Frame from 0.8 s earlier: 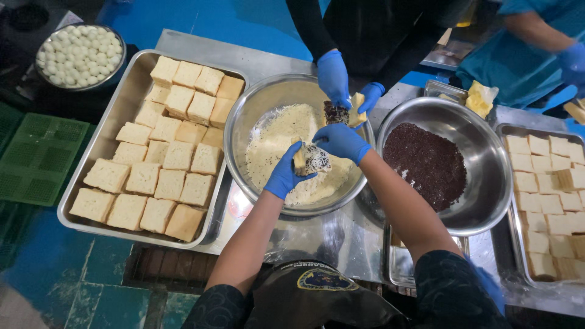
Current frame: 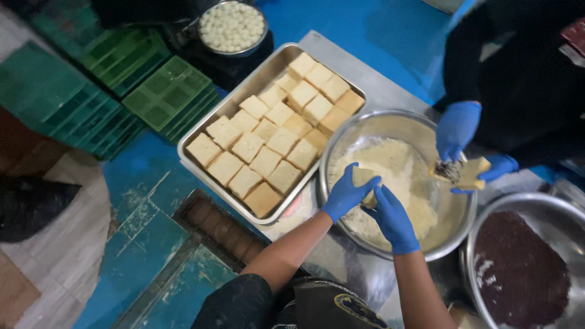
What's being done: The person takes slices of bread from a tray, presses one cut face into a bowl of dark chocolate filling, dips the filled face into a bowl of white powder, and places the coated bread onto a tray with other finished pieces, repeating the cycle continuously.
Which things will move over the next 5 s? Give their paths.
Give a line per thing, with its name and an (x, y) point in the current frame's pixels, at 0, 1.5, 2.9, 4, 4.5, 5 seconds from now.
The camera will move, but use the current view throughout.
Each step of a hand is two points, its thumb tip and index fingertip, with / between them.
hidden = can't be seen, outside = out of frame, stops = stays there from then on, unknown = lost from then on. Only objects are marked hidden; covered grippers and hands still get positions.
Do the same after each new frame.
bread piece with chocolate filling and white coating: (366, 183) (266, 122) hidden hidden hidden hidden
split buttered bread piece: hidden hidden outside (451, 275) (490, 274) (505, 289)
left hand: (374, 182)/(355, 167) (266, 126)/(268, 115) outside/(454, 317) (448, 259)/(456, 252) (494, 259)/(492, 251) (517, 268)/(517, 271)
right hand: (379, 191)/(370, 186) (266, 122)/(273, 114) outside (477, 287)/(487, 292) (483, 310)/(474, 298) (540, 301)/(534, 292)

